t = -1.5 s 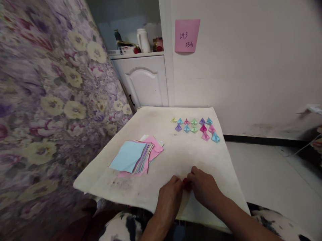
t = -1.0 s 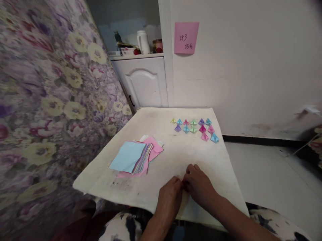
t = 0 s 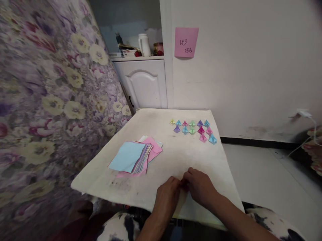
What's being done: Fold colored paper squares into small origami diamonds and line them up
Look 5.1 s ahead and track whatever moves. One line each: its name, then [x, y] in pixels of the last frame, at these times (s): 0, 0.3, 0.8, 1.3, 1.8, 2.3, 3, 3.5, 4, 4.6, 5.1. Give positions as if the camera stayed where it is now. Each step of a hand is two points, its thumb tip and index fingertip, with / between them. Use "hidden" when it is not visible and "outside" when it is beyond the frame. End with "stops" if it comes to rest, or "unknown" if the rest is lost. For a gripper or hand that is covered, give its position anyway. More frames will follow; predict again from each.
left hand: [179, 187]/[184, 188] [179, 187]/[183, 189] [180, 186]/[184, 189] [179, 186]/[183, 188] [181, 187]/[185, 187] [181, 187]/[186, 186] [182, 187]/[185, 189] [182, 187]/[185, 188] [182, 186]/[186, 188] [182, 188]/[186, 190] [176, 186]/[180, 182]
right hand: [190, 183]/[186, 184] [190, 180]/[186, 180] [190, 178]/[188, 180] [191, 179]/[189, 181] [194, 180]/[187, 180] [191, 188]/[186, 185] [193, 181]/[187, 176] [192, 183]/[187, 186] [191, 184]/[187, 186] [187, 181]/[185, 185] [190, 177]/[189, 181]

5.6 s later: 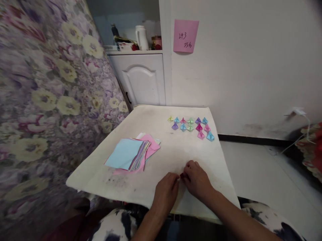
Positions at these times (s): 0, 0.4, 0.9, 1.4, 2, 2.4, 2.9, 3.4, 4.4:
left hand: [176, 182]/[181, 179] [175, 181]/[180, 179] [183, 179]/[188, 173] [182, 179]/[187, 180] [182, 179]/[187, 181] [181, 179]/[186, 181] [181, 179]/[186, 181] [182, 178]/[186, 181] [184, 170]/[185, 170]
right hand: [186, 176]/[185, 177] [192, 177]/[188, 175] [195, 175]/[189, 175] [193, 173]/[189, 174] [189, 176]/[187, 178] [186, 173]/[186, 176] [188, 175]/[187, 177] [193, 174]/[188, 172] [196, 176]/[191, 170]

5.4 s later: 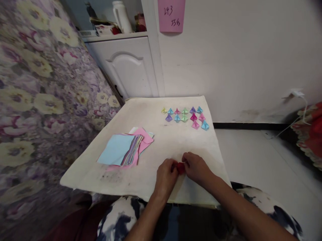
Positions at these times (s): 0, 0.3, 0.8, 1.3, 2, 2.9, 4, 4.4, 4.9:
left hand: [174, 169]/[178, 167] [174, 167]/[178, 162] [180, 165]/[181, 170] [178, 166]/[180, 169] [177, 172]/[181, 165] [175, 171]/[179, 174] [174, 173]/[177, 167] [173, 173]/[176, 168] [171, 173]/[175, 170]
right hand: [188, 164]/[183, 163] [188, 163]/[184, 163] [187, 163]/[183, 163] [191, 168]/[182, 161] [191, 167]/[181, 161] [187, 166]/[183, 163] [187, 165]/[181, 165] [183, 167]/[181, 171] [192, 157]/[187, 158]

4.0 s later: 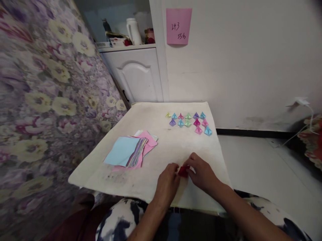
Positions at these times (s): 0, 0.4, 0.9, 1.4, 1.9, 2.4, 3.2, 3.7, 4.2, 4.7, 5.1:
red origami diamond: [183, 172] [181, 172] [186, 168] [184, 167] [185, 165] [187, 164] [187, 166] stops
left hand: [177, 176]/[180, 170] [176, 176]/[179, 171] [175, 176]/[178, 173] [176, 171]/[180, 167] [180, 164]/[184, 165] [181, 163]/[183, 167] [182, 161]/[184, 166] [183, 161]/[184, 167] [183, 162]/[185, 168] stops
right hand: [190, 169]/[185, 168] [187, 170]/[184, 174] [195, 161]/[190, 161] [190, 164]/[187, 168] [190, 165]/[187, 167] [194, 164]/[189, 164] [194, 167]/[190, 169] [194, 165]/[189, 166] [195, 171]/[190, 171] [193, 172]/[191, 175] [196, 168]/[191, 169]

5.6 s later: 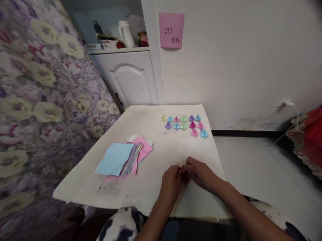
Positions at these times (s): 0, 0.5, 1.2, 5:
red origami diamond: [184, 174] [184, 175] [184, 178] [183, 136]
left hand: [179, 172]/[184, 173] [178, 173]/[183, 172] [172, 176]/[179, 173] [176, 178]/[181, 179]

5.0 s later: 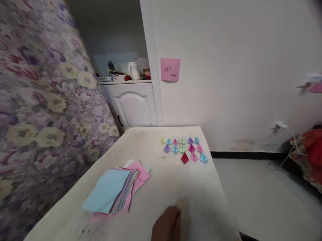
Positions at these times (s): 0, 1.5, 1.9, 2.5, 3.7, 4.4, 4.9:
light blue paper square: [107, 190] [107, 190] [107, 190] [107, 190] [107, 190] [102, 191] [163, 197]
left hand: [177, 216]/[182, 218] [156, 221]/[163, 220] [121, 201]/[127, 202] [112, 205]/[113, 198] [113, 202]/[114, 205] [102, 201]/[108, 199] [166, 225]/[167, 228]

